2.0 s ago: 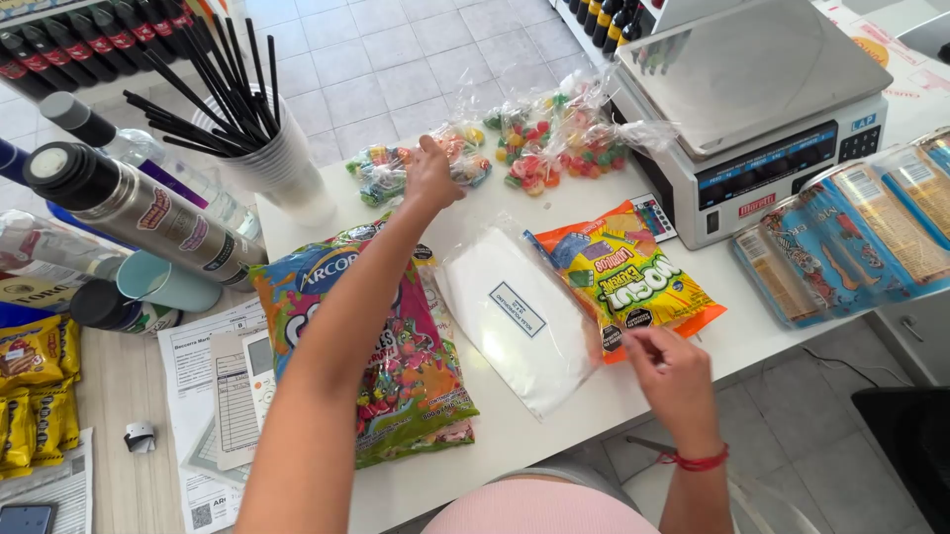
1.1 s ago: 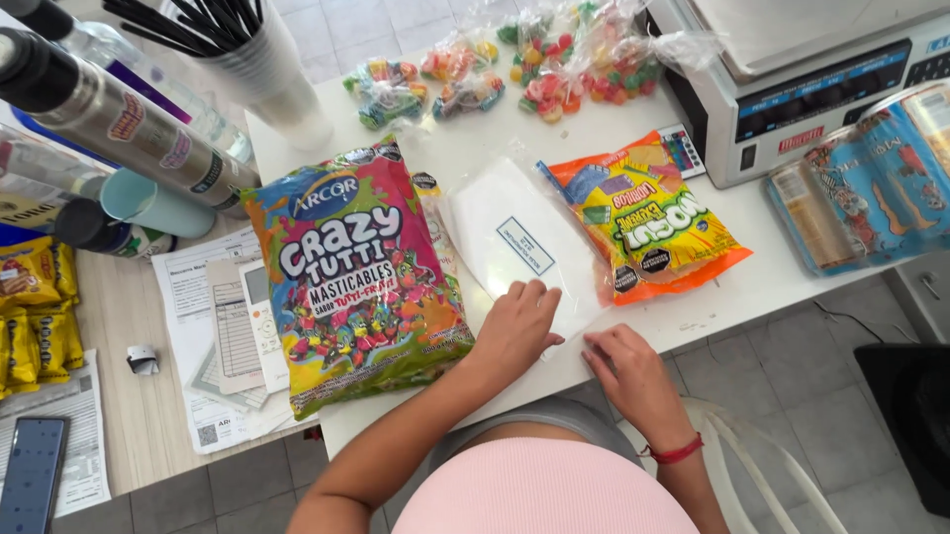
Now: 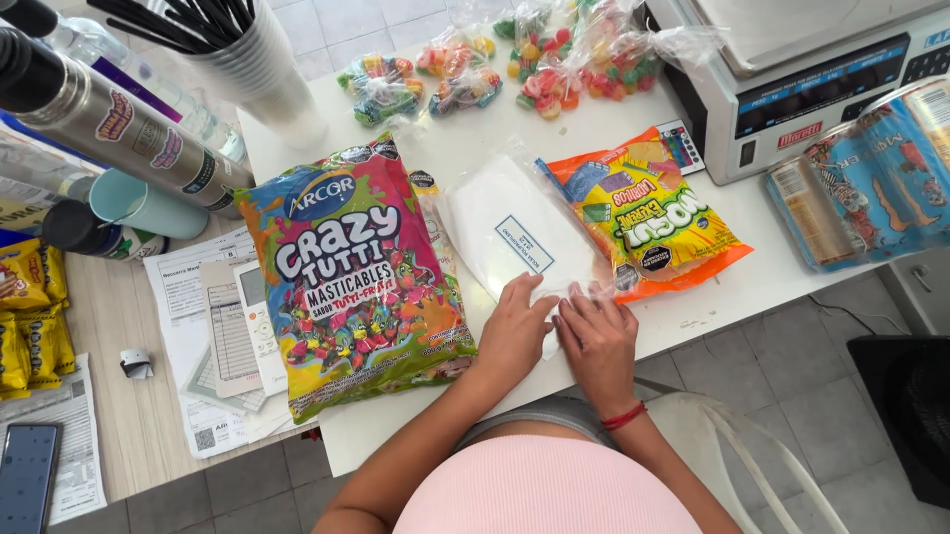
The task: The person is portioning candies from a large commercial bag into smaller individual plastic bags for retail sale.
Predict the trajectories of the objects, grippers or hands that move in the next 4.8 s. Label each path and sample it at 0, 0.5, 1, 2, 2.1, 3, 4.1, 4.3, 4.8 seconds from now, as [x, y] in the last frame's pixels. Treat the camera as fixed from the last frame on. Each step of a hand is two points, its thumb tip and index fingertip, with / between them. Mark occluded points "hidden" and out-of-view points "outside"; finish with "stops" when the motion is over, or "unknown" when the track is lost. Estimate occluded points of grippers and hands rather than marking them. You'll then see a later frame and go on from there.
flat pack of clear plastic bags with label: [522, 245] [521, 249] [520, 248] [520, 252] [520, 252] [520, 252] [516, 249] [515, 248] [514, 282]
single clear plastic bag: [572, 314] [557, 326] [669, 358] [603, 324] [593, 327] [561, 323] [542, 390] [542, 392] [527, 405]
left hand: [544, 322]/[554, 301] [538, 312]/[546, 290] [573, 355]/[578, 349] [493, 279]/[466, 255] [580, 330]/[560, 308] [532, 289]/[539, 307] [560, 374]/[513, 304] [562, 376]/[515, 306] [545, 393]/[504, 342]
right hand: [552, 317]/[557, 298] [560, 316]/[564, 322] [768, 358]/[755, 351] [625, 307]/[644, 279] [593, 314]/[615, 286] [597, 292]/[590, 284] [568, 248]/[573, 238] [554, 246]/[569, 224] [547, 285]/[571, 279]

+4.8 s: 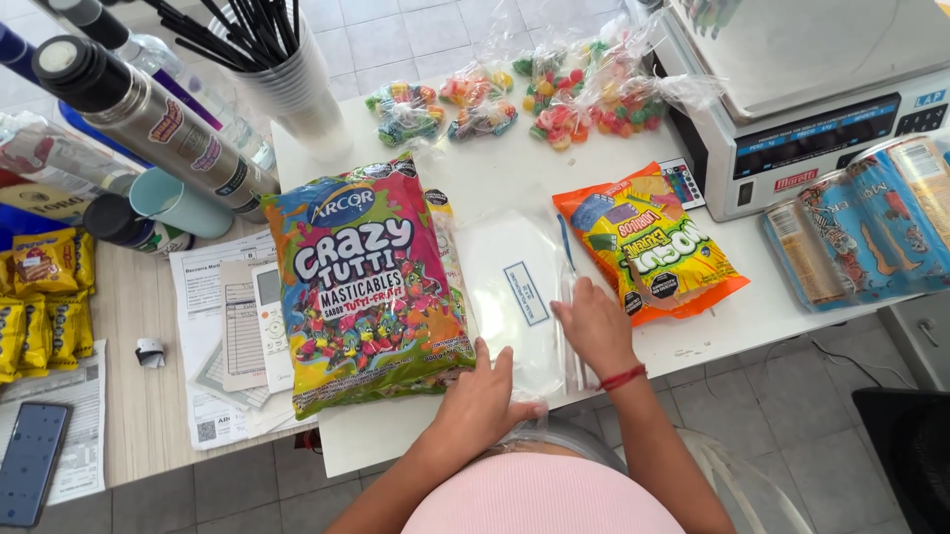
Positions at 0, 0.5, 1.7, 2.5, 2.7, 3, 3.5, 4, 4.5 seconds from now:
orange and yellow Mogul candy bag: [650, 245] [650, 245] [709, 273] stops
single clear plastic bag: [527, 420] [532, 433] [664, 365] [590, 323] [578, 323] [572, 311] [576, 310] [557, 303] [561, 315]
left hand: [545, 409]/[508, 356] [547, 415]/[509, 358] [675, 343]/[642, 272] [585, 301]/[596, 300] [553, 292]/[578, 294] [515, 293]/[550, 259] [555, 304]/[579, 292] [514, 278]/[536, 266] [499, 273]/[530, 273]
right hand: [553, 305]/[576, 301] [620, 307]/[631, 280] [743, 295]/[739, 300] [586, 293]/[633, 260] [601, 288]/[630, 267] [600, 281]/[615, 282] [553, 298]/[569, 263] [576, 316]/[551, 302] [563, 338]/[557, 338]

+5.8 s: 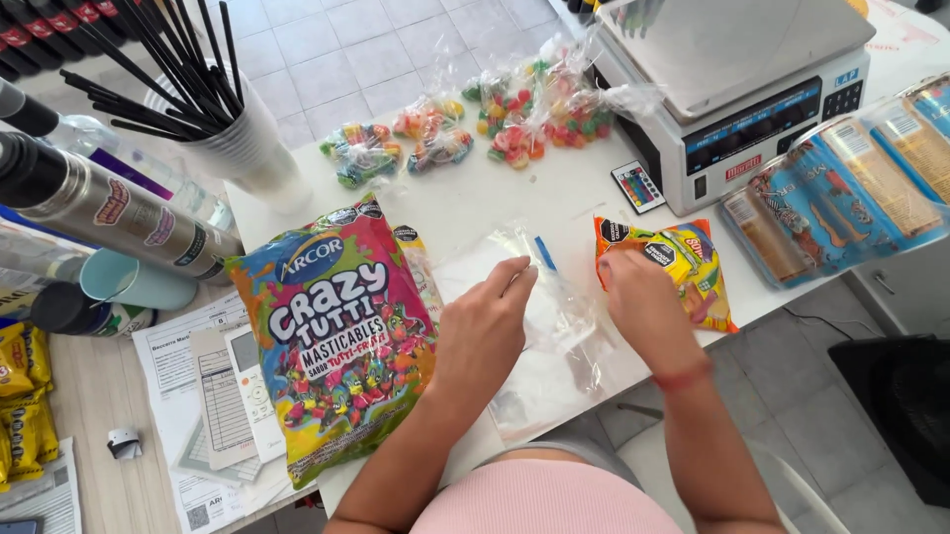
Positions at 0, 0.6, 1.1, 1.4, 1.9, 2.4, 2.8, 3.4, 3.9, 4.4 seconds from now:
orange and yellow Mogul candy bag: [671, 271] [691, 260] [686, 259] [670, 258] [651, 267] [649, 254] [649, 254] [649, 254] [651, 266] [658, 267]
handful of red and blue wrapped candies: hidden hidden hidden hidden hidden [584, 279] [564, 285] [545, 287] hidden hidden
left hand: [511, 293]/[531, 277] [533, 294]/[532, 279] [537, 299]/[534, 286] [539, 301]/[536, 288] [530, 301]/[529, 286] [530, 298]/[533, 278] [530, 295]/[532, 269] [525, 299]/[533, 263] stops
right hand: [613, 270]/[601, 267] [654, 263]/[660, 261] [630, 262]/[640, 261] [609, 256]/[625, 246] [587, 282]/[589, 264] [595, 269]/[573, 253] [579, 265]/[548, 266] [564, 270]/[533, 263] [593, 287]/[601, 277] [612, 266]/[631, 253]

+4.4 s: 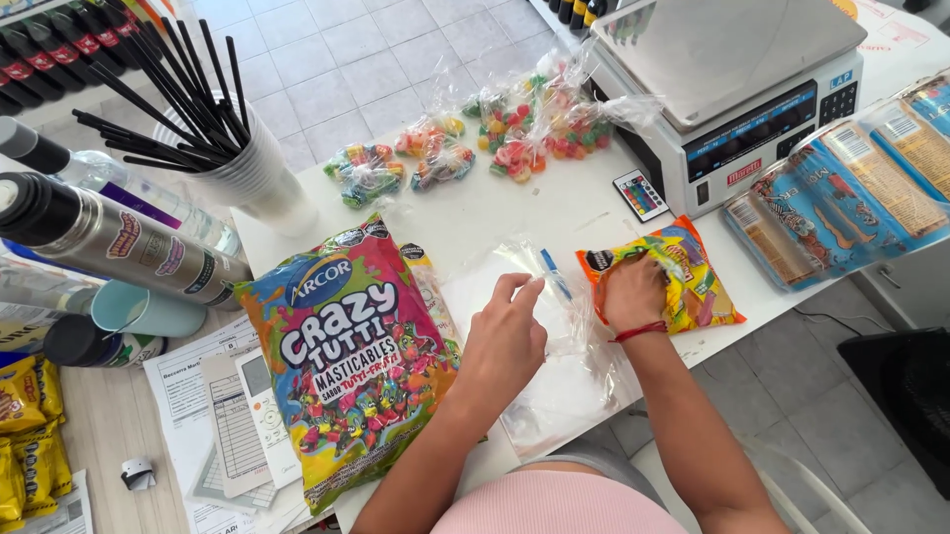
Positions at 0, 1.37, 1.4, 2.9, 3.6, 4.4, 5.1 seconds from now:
single clear plastic bag: [576, 347] [592, 362] [592, 362] [586, 364] [581, 364] [574, 368] [571, 374]
left hand: [533, 322]/[540, 283] [566, 352]/[588, 318] [566, 352]/[588, 318] [553, 348]/[576, 312] [551, 344]/[572, 309] stops
right hand: [618, 278]/[637, 265] [632, 277]/[631, 281] [633, 277]/[630, 282] [645, 321]/[638, 287] [616, 297]/[615, 289] [640, 335]/[644, 321] [634, 348]/[638, 333]

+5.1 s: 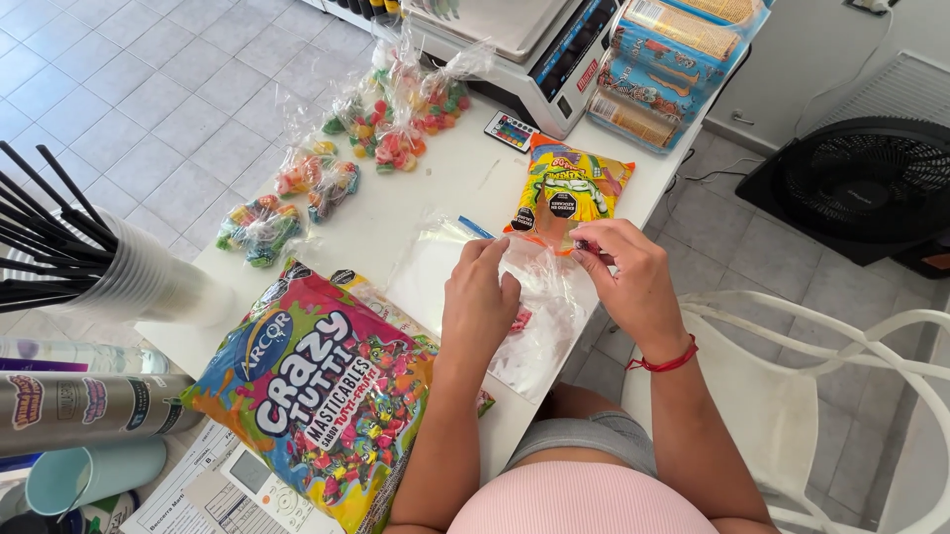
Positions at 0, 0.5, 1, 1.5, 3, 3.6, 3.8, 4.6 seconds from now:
dark red wrapped candy: [591, 248] [591, 251] [589, 247] [536, 259] hidden hidden hidden hidden
right hand: [574, 247]/[571, 233] [573, 249]/[570, 235] [576, 246]/[571, 234] [525, 257]/[517, 241] [555, 204]/[553, 203] [552, 223]/[550, 221] [554, 224]/[555, 216] [568, 248]/[568, 244]

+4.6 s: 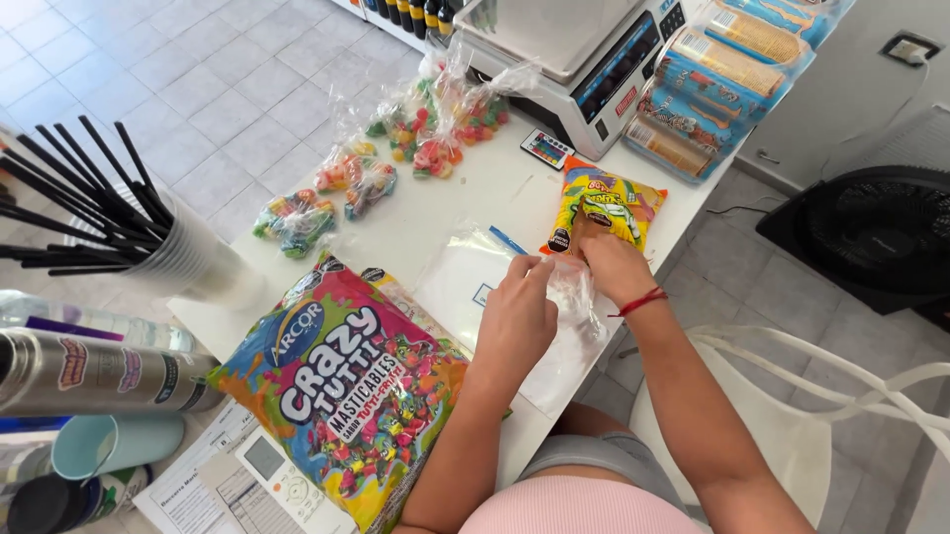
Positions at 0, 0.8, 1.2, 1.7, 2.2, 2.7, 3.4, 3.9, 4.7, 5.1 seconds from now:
single clear plastic bag: [573, 309] [569, 310] [571, 308] [571, 306] [571, 304] [570, 312] [558, 324] [560, 302] [584, 226] [582, 226]
green wrapped candy: hidden [581, 274] [548, 293] [546, 294] [544, 291] [547, 292] [553, 314] [559, 334] [584, 262] hidden
orange wrapped candy: hidden hidden hidden hidden hidden [578, 266] [576, 263] [575, 261] [535, 248] [529, 250]
left hand: [540, 304]/[550, 269] [537, 300]/[542, 263] [539, 303]/[545, 265] [537, 304]/[543, 266] [532, 300]/[539, 265] [538, 300]/[544, 266] [531, 294]/[541, 258] [533, 253]/[511, 211] [559, 246]/[593, 239] [599, 263]/[608, 238]
right hand: [592, 269]/[592, 265] [579, 269]/[566, 253] [591, 264]/[593, 207] [588, 237]/[591, 200] [591, 234]/[588, 220] [587, 276]/[573, 245] [533, 286]/[530, 290] [579, 294]/[581, 271] [666, 130]/[615, 155] [613, 182]/[605, 188]

